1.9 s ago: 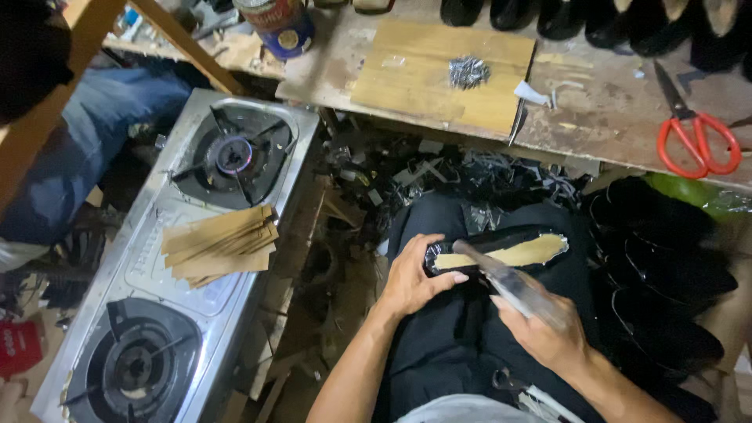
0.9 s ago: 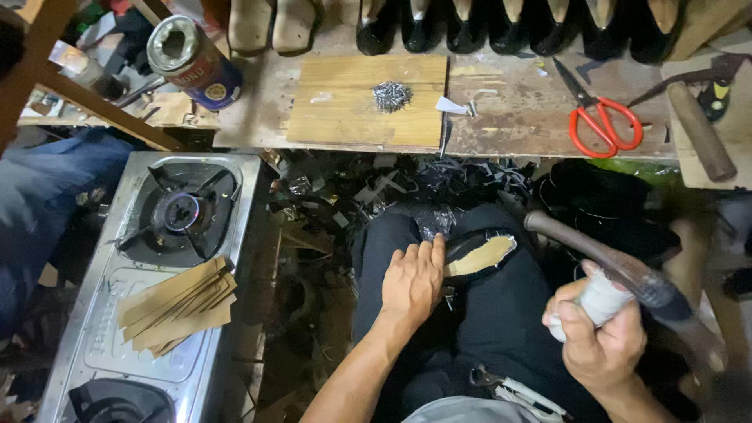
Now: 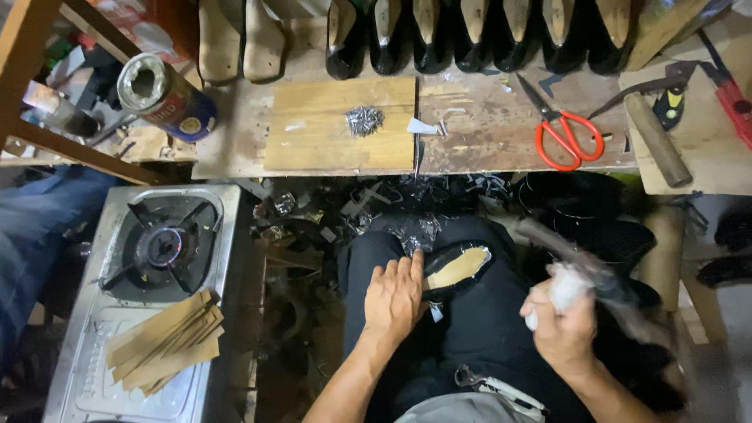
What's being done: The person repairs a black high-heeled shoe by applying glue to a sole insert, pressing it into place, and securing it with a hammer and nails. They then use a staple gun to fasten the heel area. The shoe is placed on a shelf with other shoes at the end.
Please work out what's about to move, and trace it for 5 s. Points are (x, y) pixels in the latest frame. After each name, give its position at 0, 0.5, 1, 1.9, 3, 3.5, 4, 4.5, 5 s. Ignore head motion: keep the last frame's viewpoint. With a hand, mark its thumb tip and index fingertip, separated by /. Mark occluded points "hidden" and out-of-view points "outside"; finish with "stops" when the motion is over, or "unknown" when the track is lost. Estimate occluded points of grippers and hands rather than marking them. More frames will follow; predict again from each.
black shoe on a wooden last: (441, 274) (459, 300) (447, 284) (443, 281) (452, 295) (447, 297) (447, 296) (446, 298) (440, 297)
hammer with a white-wrapped handle: (569, 283) (569, 301) (556, 331) (506, 210) (483, 145) stops
left hand: (424, 301)/(417, 249) (458, 342)/(443, 283) (433, 316)/(435, 268) (429, 315)/(437, 263) (465, 343)/(424, 283) (461, 348)/(422, 287) (468, 368)/(419, 292) (468, 366)/(416, 294) (464, 367)/(411, 295)
right hand: (541, 288)/(548, 271) (555, 322)/(565, 302) (539, 350)/(554, 336) (497, 222)/(511, 196) (465, 264)/(464, 231) (465, 269)/(465, 229) (467, 266)/(462, 225) (467, 266)/(459, 224) (461, 265)/(455, 225)

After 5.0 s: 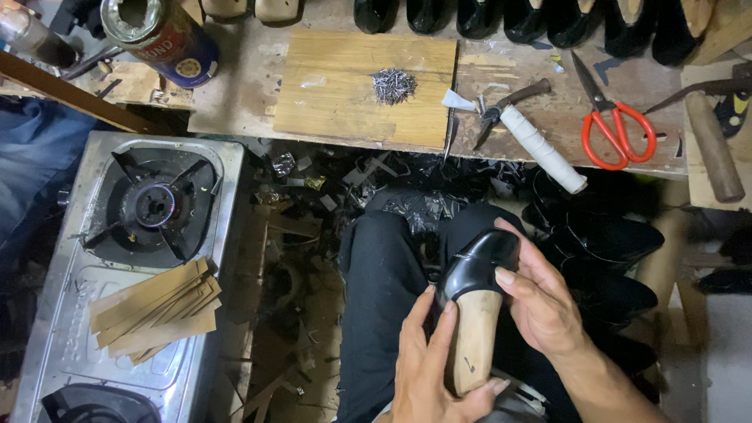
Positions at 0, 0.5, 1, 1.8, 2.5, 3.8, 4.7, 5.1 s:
black shoe on a wooden last: (477, 307) (473, 305) (469, 307) (468, 309) (461, 279) (463, 267) (458, 272) (455, 272)
hammer with a white-wrapped handle: (528, 133) (528, 133) (528, 133) (528, 133) (528, 133) (562, 284) (527, 288) (530, 282)
left hand: (499, 386)/(448, 303) (490, 387)/(444, 298) (487, 390)/(439, 301) (490, 390)/(440, 301) (439, 335)/(434, 269) (442, 290)/(451, 251) (437, 292)/(449, 252) (437, 296)/(449, 255)
right hand: (505, 274)/(495, 225) (495, 270)/(492, 229) (493, 271)/(488, 228) (494, 273)/(489, 228) (521, 254)/(528, 206) (558, 300)/(559, 267) (521, 303)/(529, 300) (527, 302)/(531, 305)

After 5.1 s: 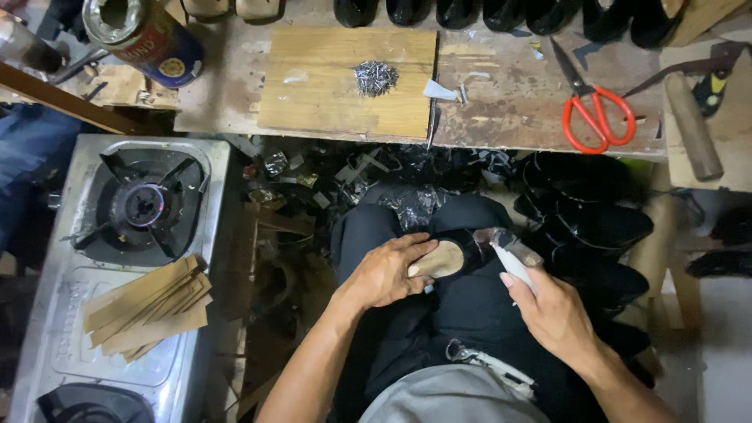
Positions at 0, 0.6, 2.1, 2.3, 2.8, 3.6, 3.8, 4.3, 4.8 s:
black shoe on a wooden last: (441, 258) (439, 256) (458, 274) (467, 285) (471, 303) (476, 319) (477, 321) (471, 309) (456, 287)
hammer with a white-wrapped handle: (515, 266) (518, 266) (513, 119) stops
left hand: (423, 282)/(434, 242) (423, 284)/(432, 241) (435, 288)/(420, 244) (448, 298)/(428, 243) (455, 323)/(421, 248) (480, 355)/(441, 287) (485, 361)/(445, 301) (468, 337)/(434, 290) (429, 291)/(410, 251)
right hand: (512, 285)/(517, 288) (512, 293)/(519, 273) (458, 332)/(495, 237) (470, 334)/(481, 240) (504, 330)/(461, 264) (524, 330)/(455, 277) (526, 326)/(457, 277) (517, 317)/(457, 277) (470, 306)/(464, 249)

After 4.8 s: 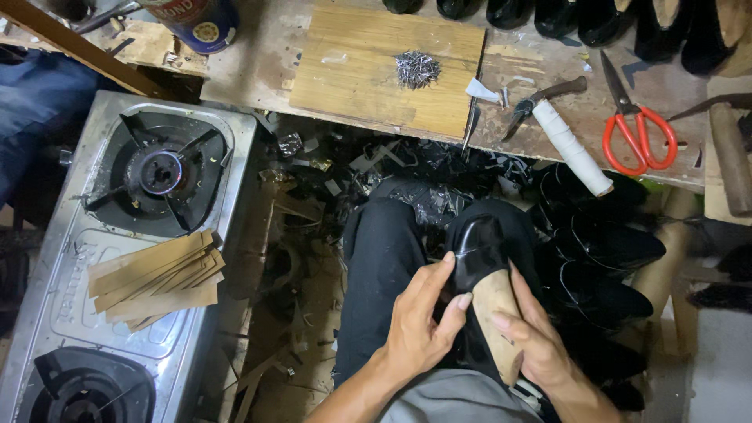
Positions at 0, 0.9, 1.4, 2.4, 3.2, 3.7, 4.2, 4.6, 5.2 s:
black shoe on a wooden last: (490, 296) (469, 296) (454, 312) (457, 298) (462, 326) (480, 318) (492, 330) (493, 334) (486, 334)
left hand: (464, 297)/(452, 255) (441, 288)/(434, 251) (439, 294)/(439, 253) (406, 290)/(449, 273) (430, 312)/(448, 268) (468, 314)/(441, 252) (475, 337)/(458, 267) (471, 336)/(462, 271) (475, 327)/(463, 260)
right hand: (501, 317)/(494, 257) (469, 329)/(500, 264) (454, 339)/(486, 266) (447, 338)/(452, 296) (501, 342)/(470, 293) (505, 340)/(483, 305) (515, 350)/(488, 314) (519, 356)/(486, 316) (513, 348)/(480, 313)

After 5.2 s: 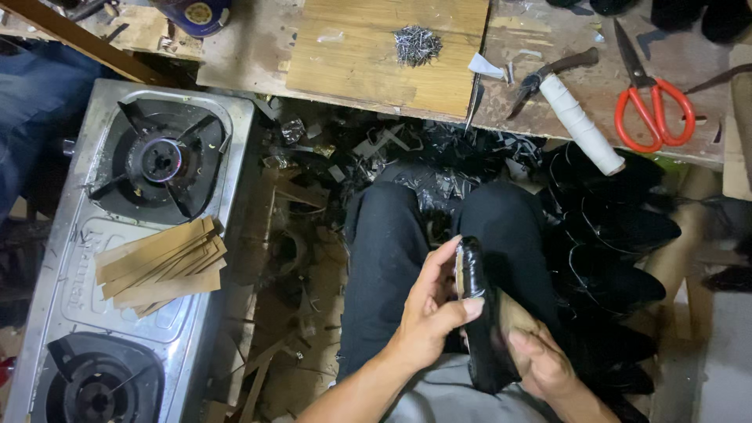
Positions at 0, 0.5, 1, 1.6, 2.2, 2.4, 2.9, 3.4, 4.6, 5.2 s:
black shoe on a wooden last: (488, 317) (483, 313) (467, 314) (474, 316) (471, 316) (470, 316) (453, 312) stops
left hand: (475, 310)/(463, 242) (503, 311)/(453, 236) (487, 307)/(439, 223) (500, 312)/(451, 224) (492, 308)/(449, 224) (491, 310)/(449, 226) (457, 306)/(423, 222) (432, 284)/(430, 226) (413, 292)/(422, 221) (396, 256)/(425, 225)
right hand: (516, 331)/(483, 296) (518, 316)/(488, 287) (502, 305)/(496, 279) (520, 291)/(507, 265) (507, 276)/(503, 264) (506, 276)/(503, 265) (486, 299)/(485, 249) (448, 354)/(471, 277) (468, 372)/(479, 297) (455, 366)/(485, 306)

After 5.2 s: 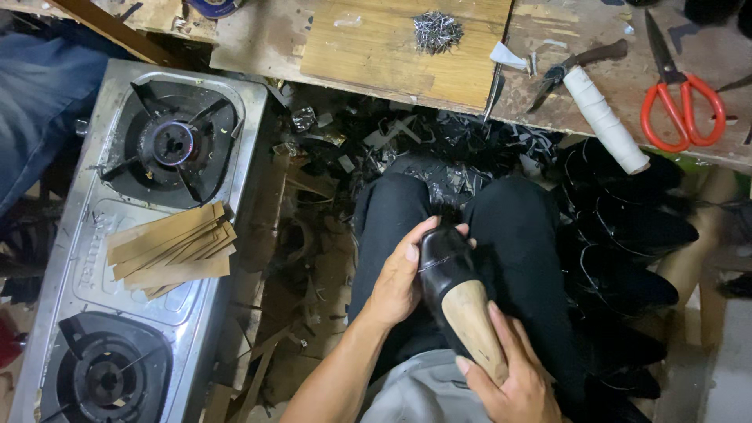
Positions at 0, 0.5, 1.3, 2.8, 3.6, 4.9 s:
black shoe on a wooden last: (465, 305) (471, 295) (477, 292) (477, 272) (479, 227) (477, 237)
hammer with a white-wrapped handle: (590, 102) (590, 102) (590, 102) (590, 102) (624, 126) (613, 279)
left hand: (410, 249)/(440, 219) (426, 251)/(430, 217) (438, 256)/(441, 218) (477, 261)/(474, 225) (487, 261)/(506, 201) (485, 267)/(503, 212)
right hand: (463, 362)/(497, 302) (474, 348)/(499, 297) (479, 345)/(504, 292) (564, 278)/(575, 244) (612, 155)/(643, 119) (582, 303)/(616, 271)

